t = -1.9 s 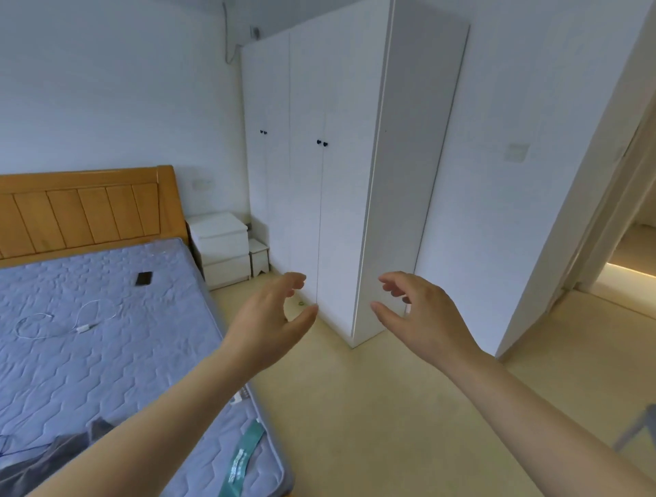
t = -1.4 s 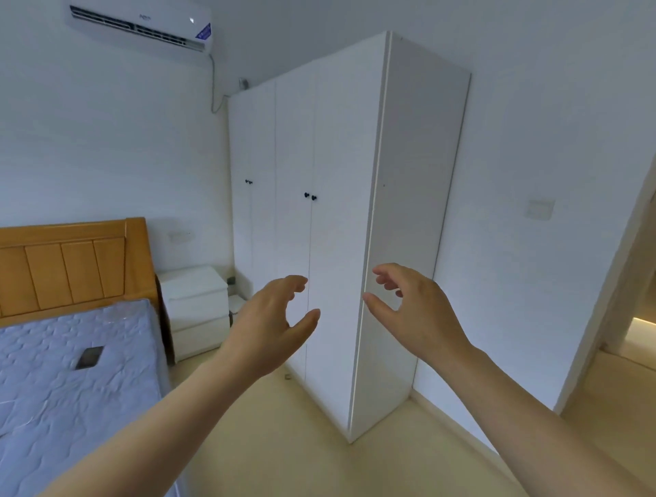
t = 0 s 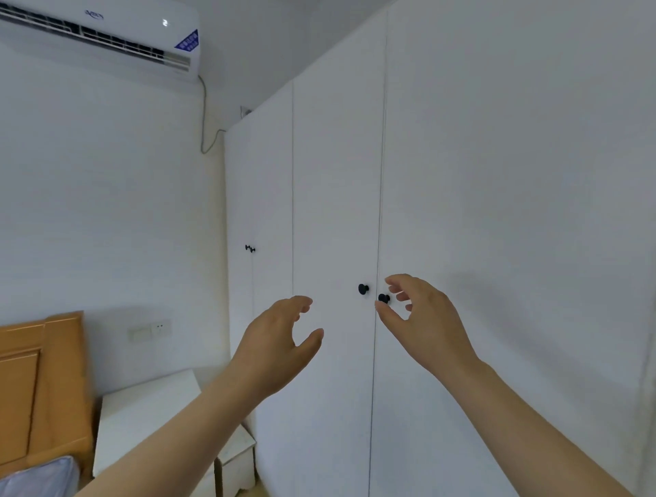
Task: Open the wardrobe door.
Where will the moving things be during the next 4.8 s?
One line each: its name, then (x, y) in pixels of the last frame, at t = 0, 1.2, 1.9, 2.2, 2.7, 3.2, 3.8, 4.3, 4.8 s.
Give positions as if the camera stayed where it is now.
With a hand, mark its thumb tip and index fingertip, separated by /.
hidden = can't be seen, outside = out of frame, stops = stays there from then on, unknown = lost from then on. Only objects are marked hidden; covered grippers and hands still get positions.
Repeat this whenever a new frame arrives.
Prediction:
white wardrobe door (right-hinged): (512, 256) (511, 255) (460, 263) (438, 250) (416, 254) (400, 258) (388, 263) (462, 314) (454, 316)
left hand: (319, 327)/(311, 298) (351, 290)/(357, 260) (347, 295)/(359, 267) (337, 275)/(352, 252) (331, 267)/(342, 260) (320, 275)/(319, 263) (327, 303)/(349, 283) (318, 357)/(345, 335) (324, 357)/(350, 335)
right hand: (379, 302)/(384, 280) (370, 300)/(378, 292) (357, 304)/(366, 293) (341, 310)/(345, 300) (319, 305)/(343, 301) (316, 310)/(341, 296) (292, 346)/(308, 318) outside/(311, 454) (315, 426)/(341, 402)

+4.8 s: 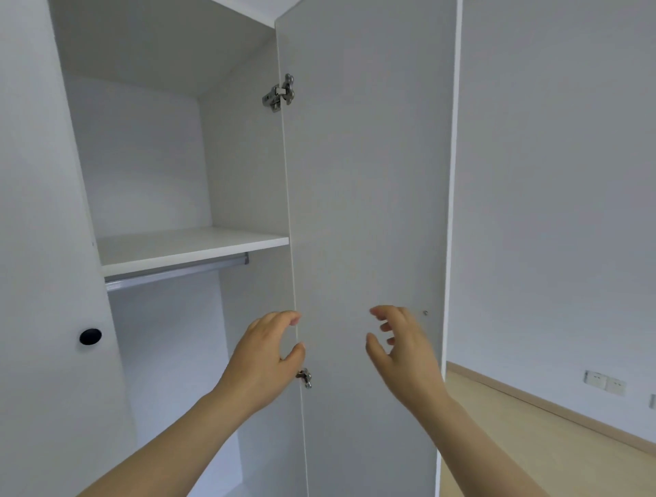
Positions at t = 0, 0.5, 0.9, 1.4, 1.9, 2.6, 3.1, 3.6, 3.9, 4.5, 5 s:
white wardrobe door (left-hinged): (49, 266) (49, 266) (49, 266) outside (7, 305) outside outside hidden hidden hidden hidden
left hand: (299, 337)/(300, 308) (112, 351)/(110, 323) (86, 355)/(79, 327) (102, 351)/(103, 343) (83, 391)/(90, 369) outside unknown
right hand: (370, 334)/(371, 309) (213, 336)/(213, 311) (176, 320)/(172, 299) (173, 301)/(166, 291) (88, 308)/(73, 333) (14, 386)/outside unknown

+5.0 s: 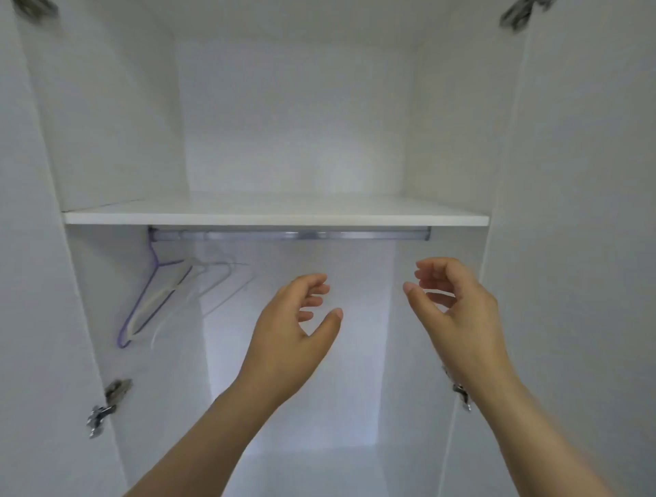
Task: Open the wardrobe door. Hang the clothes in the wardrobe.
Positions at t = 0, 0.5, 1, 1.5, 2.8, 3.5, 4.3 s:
left hand: (336, 308)/(329, 276) (528, 373)/(534, 330) unknown
right hand: (407, 284)/(413, 268) outside unknown

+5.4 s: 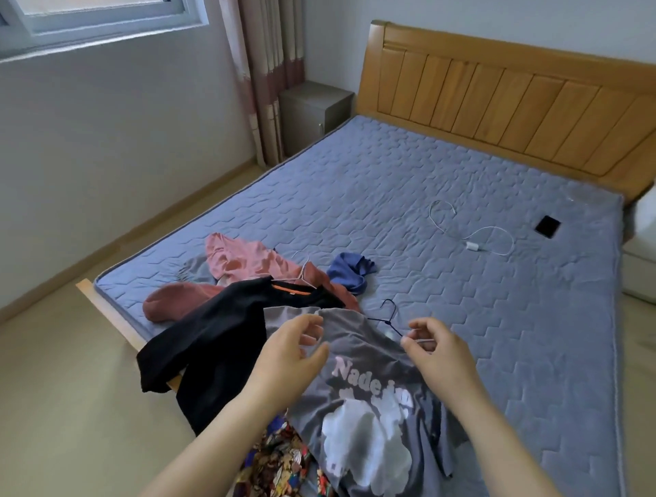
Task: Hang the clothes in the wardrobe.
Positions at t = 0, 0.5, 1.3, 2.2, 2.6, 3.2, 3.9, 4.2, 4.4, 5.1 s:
gray printed T-shirt on purple hanger: (367, 410) (367, 410) (367, 410) (356, 398) (357, 396) (362, 390) (330, 448) (328, 484) outside (341, 496)
black patterned sweatshirt on white hanger: (228, 354) (228, 354) (228, 354) (246, 361) (251, 356) (256, 370) (203, 412) (196, 442) (205, 462) (212, 466)
left hand: (325, 341)/(324, 317) (273, 298)/(278, 285) (300, 275)/(296, 270) (306, 281)/(296, 279) (318, 279)/(306, 280) (330, 283)/(318, 294) (301, 334)/(288, 320) (298, 362)/(283, 343) (315, 374)/(303, 359) (320, 387)/(304, 381)
right hand: (402, 339)/(405, 328) (343, 312)/(346, 304) (357, 307)/(360, 304) (354, 320)/(365, 314) (363, 321)/(368, 321) (380, 313)/(381, 309) (352, 338)/(355, 343) (354, 372)/(360, 376) (367, 386)/(370, 389) (456, 448)/(467, 425)

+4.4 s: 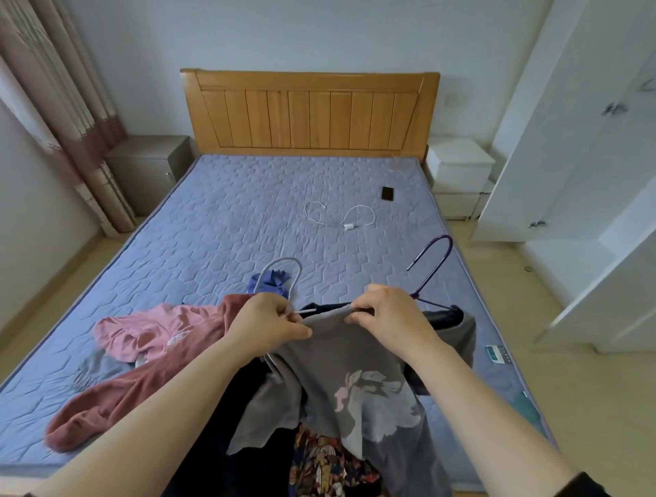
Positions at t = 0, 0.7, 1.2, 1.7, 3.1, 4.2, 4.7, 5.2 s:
gray printed T-shirt on purple hanger: (364, 400) (361, 401) (354, 411) (385, 406) outside outside outside outside
black patterned sweatshirt on white hanger: (251, 463) (275, 451) (282, 463) (272, 473) outside outside outside outside
left hand: (307, 329)/(292, 326) (315, 335)/(303, 335) (303, 341)/(295, 345) (296, 318)/(281, 339) (632, 316)/(641, 344) outside outside outside
right hand: (344, 311)/(347, 314) (407, 331)/(406, 317) (396, 343)/(405, 356) (452, 317)/(449, 326) outside outside outside outside

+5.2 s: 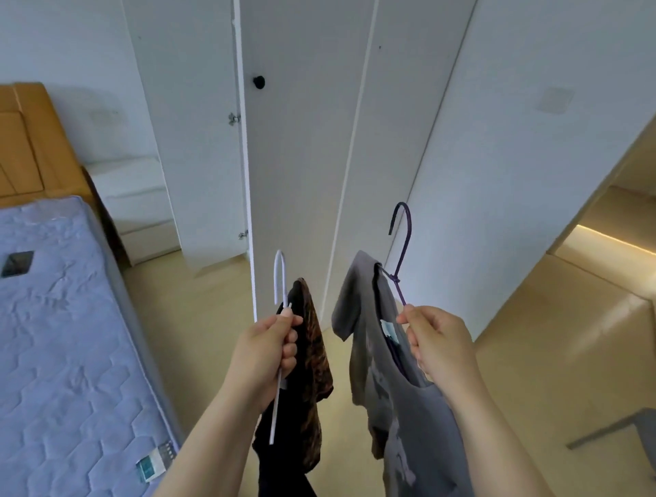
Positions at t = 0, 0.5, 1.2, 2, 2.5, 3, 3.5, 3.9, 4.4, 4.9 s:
gray printed T-shirt on purple hanger: (400, 395) (331, 304) (234, 252) (173, 192) (181, 161) (208, 142) (250, 131) (264, 122) (279, 118) (287, 116)
black patterned sweatshirt on white hanger: (293, 400) (269, 314) (188, 276) (126, 196) (140, 164) (176, 143) (227, 127) (244, 116) (251, 109) (254, 108)
left hand: (290, 308)/(302, 322) (254, 253)/(267, 261) (151, 230)/(169, 234) (108, 159)/(121, 164) (140, 129)/(149, 135) (194, 119)/(197, 122) (235, 111)/(238, 115) (256, 100)/(257, 104) (264, 91)/(264, 96) (266, 89)/(267, 94)
right hand: (410, 308)/(396, 327) (331, 240)/(325, 251) (213, 209)/(213, 219) (172, 155)/(168, 158) (194, 132)/(192, 140) (232, 117)/(229, 126) (267, 111)/(262, 117) (280, 102)/(275, 105) (299, 88)/(295, 89) (307, 83)/(303, 84)

